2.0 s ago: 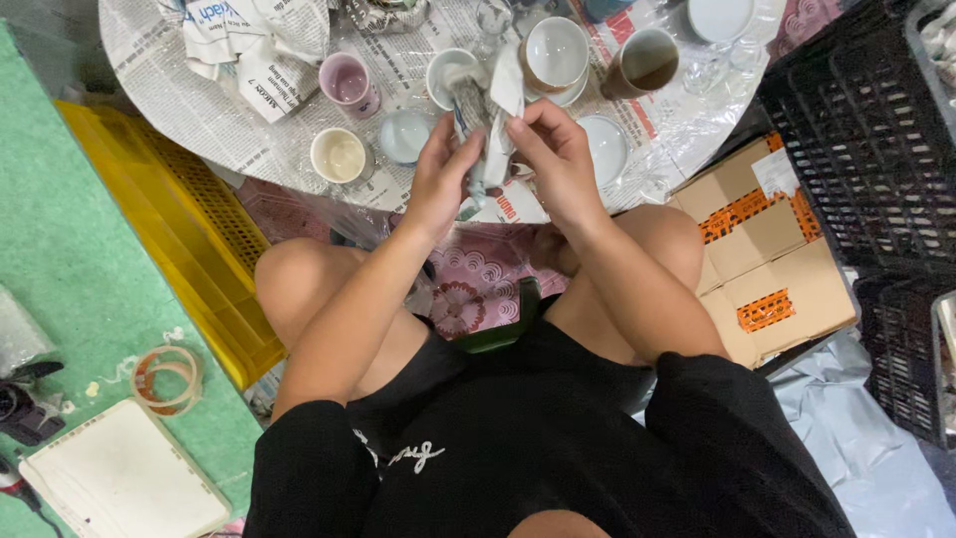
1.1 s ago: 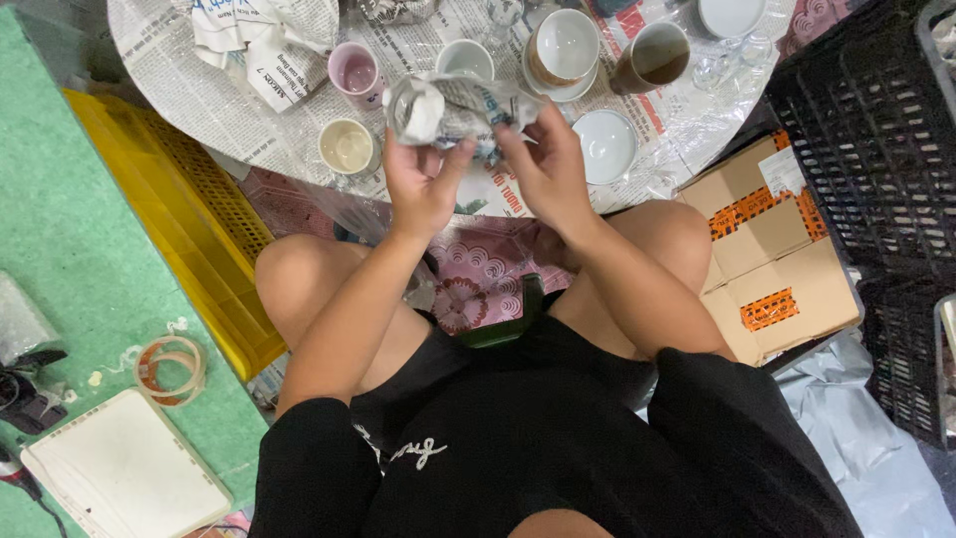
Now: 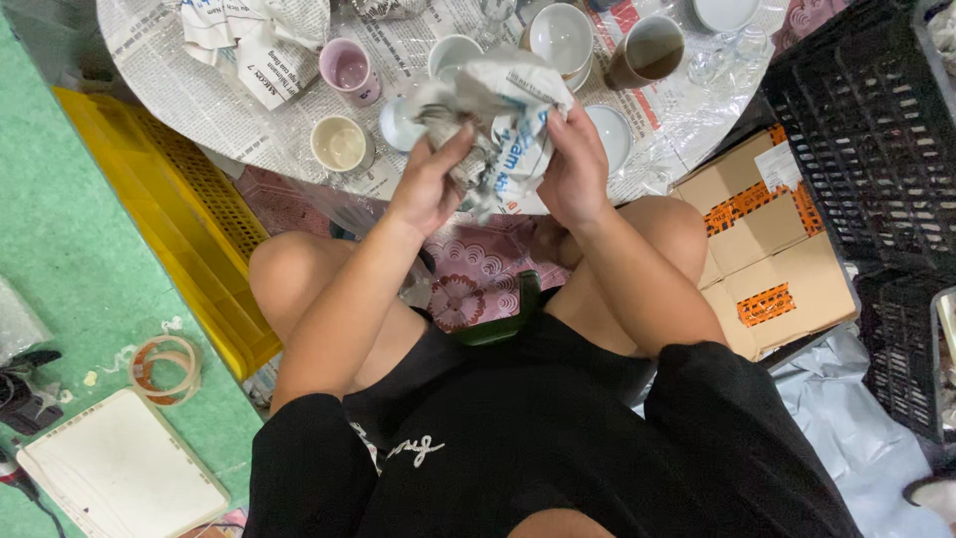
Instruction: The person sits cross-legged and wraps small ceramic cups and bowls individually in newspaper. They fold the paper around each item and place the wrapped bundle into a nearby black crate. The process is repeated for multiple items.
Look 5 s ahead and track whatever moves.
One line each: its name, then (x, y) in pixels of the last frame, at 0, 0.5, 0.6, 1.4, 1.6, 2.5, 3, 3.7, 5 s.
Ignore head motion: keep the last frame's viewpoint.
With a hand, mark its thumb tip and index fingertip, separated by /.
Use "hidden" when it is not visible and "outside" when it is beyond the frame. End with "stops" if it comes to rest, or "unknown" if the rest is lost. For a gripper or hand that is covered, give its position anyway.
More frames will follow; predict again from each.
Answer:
crumpled newspaper sheet with blue print: (493, 127) (464, 112) (465, 120) (490, 169) (519, 203) (772, 130) (804, 95) (777, 95) (523, 237)
small clear glass: hidden hidden hidden hidden hidden (579, 116) outside outside hidden
left hand: (463, 129)/(477, 113) (408, 103)/(433, 98) (422, 111)/(409, 85) (448, 132)/(476, 122) (490, 161)/(513, 147) (584, 149)/(576, 100) outside outside (476, 226)/(475, 207)
right hand: (556, 115)/(535, 83) (533, 109)/(550, 63) (531, 134)/(562, 82) (518, 176)/(523, 153) (540, 191)/(547, 162) (865, 125)/(887, 105) (850, 99)/(872, 90) (819, 106)/(833, 95) (569, 215)/(568, 195)

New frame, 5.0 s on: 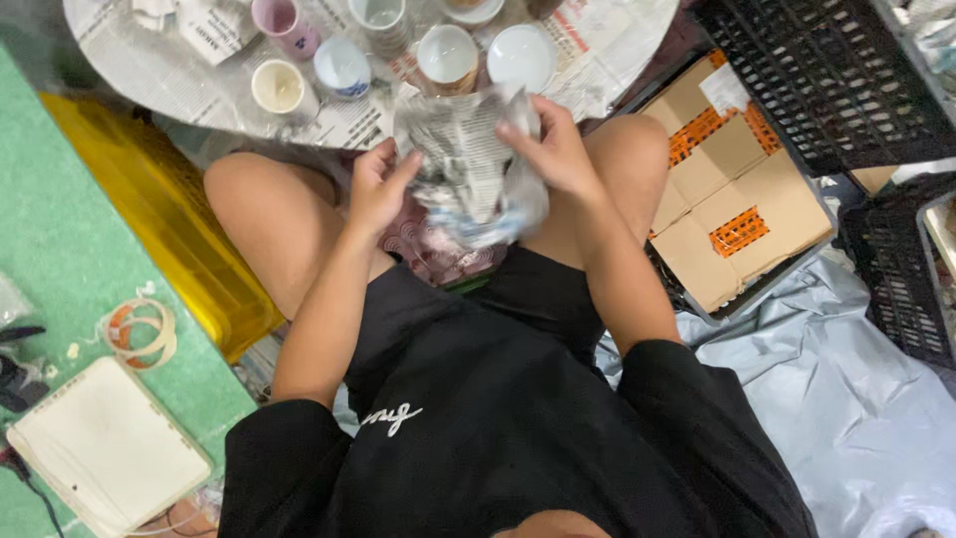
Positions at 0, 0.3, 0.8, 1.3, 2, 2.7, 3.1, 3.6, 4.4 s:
crumpled newspaper sheet with blue print: (466, 164) (451, 184) (467, 176) (460, 170) (466, 170) (443, 144) (449, 173) (448, 165) (460, 204)
left hand: (421, 160)/(420, 144) (391, 150)/(386, 138) (398, 162)/(391, 149) (381, 148)/(365, 123) (389, 151)/(385, 152) (397, 145)/(395, 133) (420, 165)/(407, 141) (393, 148)/(356, 124) (446, 188)/(437, 164)
right hand: (503, 130)/(501, 113) (495, 140)/(491, 120) (497, 116)/(492, 110) (503, 116)/(499, 106) (517, 113)/(508, 107) (538, 115)/(510, 114) (469, 155)/(475, 122) (471, 143)/(471, 142) (463, 179)/(460, 151)

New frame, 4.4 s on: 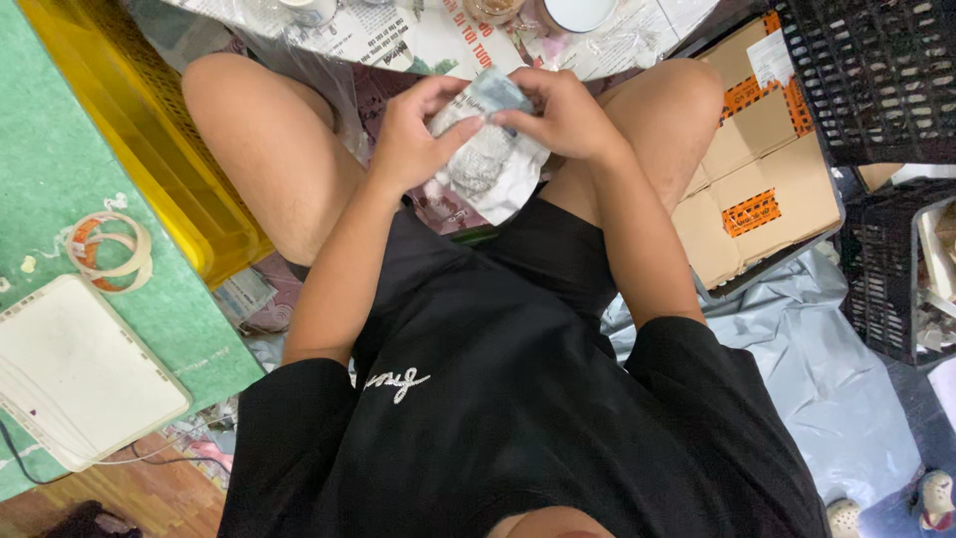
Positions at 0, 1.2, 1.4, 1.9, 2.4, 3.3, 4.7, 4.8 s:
crumpled newspaper sheet with blue print: (490, 146) (485, 104) (480, 101) (474, 75) (469, 80) (476, 123) (474, 105) (476, 100)
left hand: (478, 126)/(470, 96) (447, 121)/(450, 114) (438, 114)/(454, 118) (443, 91)/(424, 39) (466, 95)/(463, 82) (477, 114)/(475, 75) (446, 111)/(467, 101) (444, 116)/(466, 101)
right hand: (497, 118)/(498, 85) (537, 76)/(520, 87) (524, 82)/(509, 50) (495, 85)/(497, 76) (492, 84)/(490, 65) (501, 97)/(487, 107) (523, 91)/(497, 96) (528, 91)/(498, 95)

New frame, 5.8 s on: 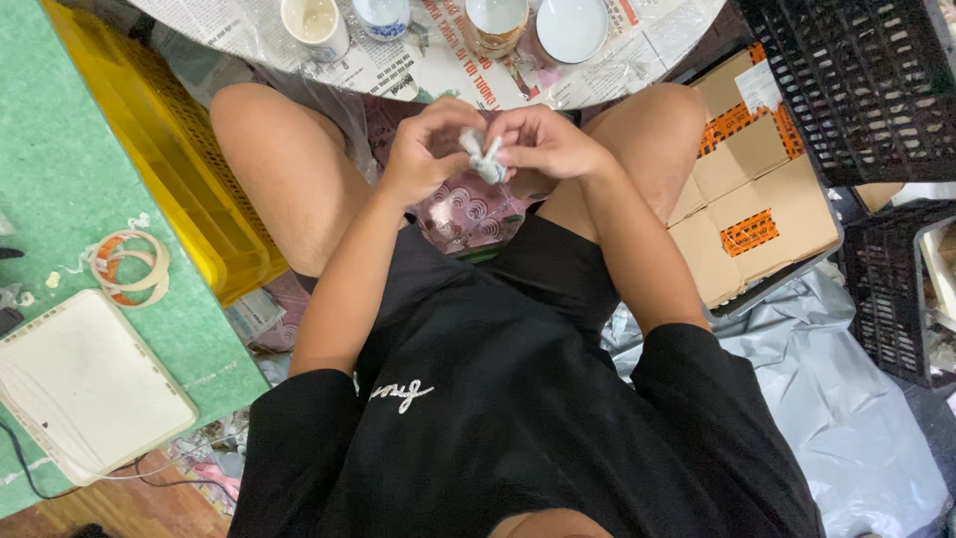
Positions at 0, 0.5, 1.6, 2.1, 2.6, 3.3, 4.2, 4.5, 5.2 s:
crumpled newspaper sheet with blue print: (484, 157) (484, 129) (683, 229) hidden hidden hidden hidden hidden hidden
left hand: (479, 160)/(477, 133) (473, 147)/(455, 117) (680, 228)/(693, 214) (715, 272)/(749, 250) (703, 260)/(732, 242) outside (463, 9)/outside (470, 17)/outside (479, 29)/outside
right hand: (498, 154)/(489, 151) (493, 132)/(495, 118) (684, 236)/(692, 223) unknown

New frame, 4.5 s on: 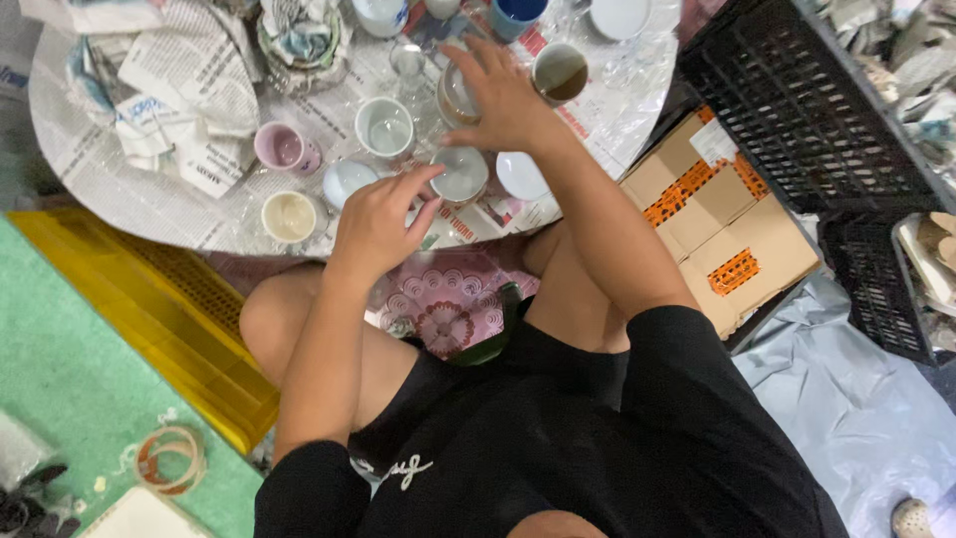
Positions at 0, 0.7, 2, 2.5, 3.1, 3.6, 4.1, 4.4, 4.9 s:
tan patterned ceramic cup: (459, 173) (459, 173) (459, 173) (459, 173) (459, 173) (459, 173) (472, 176) (488, 194) (661, 173)
tan cup on white saucer: (459, 93) (460, 97) hidden hidden hidden hidden (604, 16) stops
left hand: (437, 203)/(440, 171) (447, 203)/(450, 173) (465, 212)/(474, 182) (466, 212)/(476, 186) (458, 194)/(459, 166) (467, 213)/(466, 182) (483, 195)/(459, 142) (489, 220)/(481, 154) (636, 237)/(664, 155)
right hand: (447, 145)/(446, 46) (481, 145)/(436, 57) unknown

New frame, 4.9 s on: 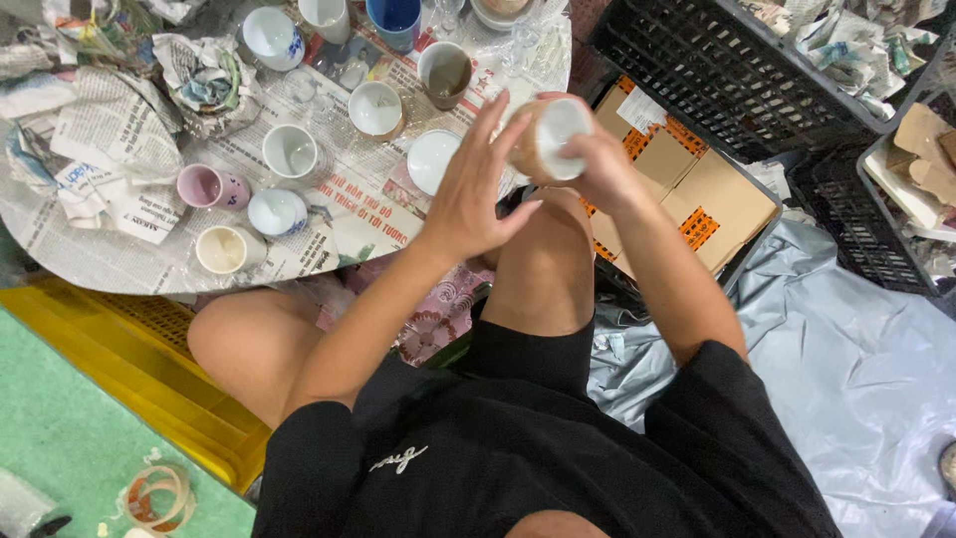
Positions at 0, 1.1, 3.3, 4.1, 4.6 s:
tan patterned ceramic cup: (553, 139) hidden outside stops
left hand: (533, 203)/(521, 116) (479, 206)/(485, 170) (290, 129)/(275, 99) (259, 186)/(253, 173) (215, 173)/(199, 153)

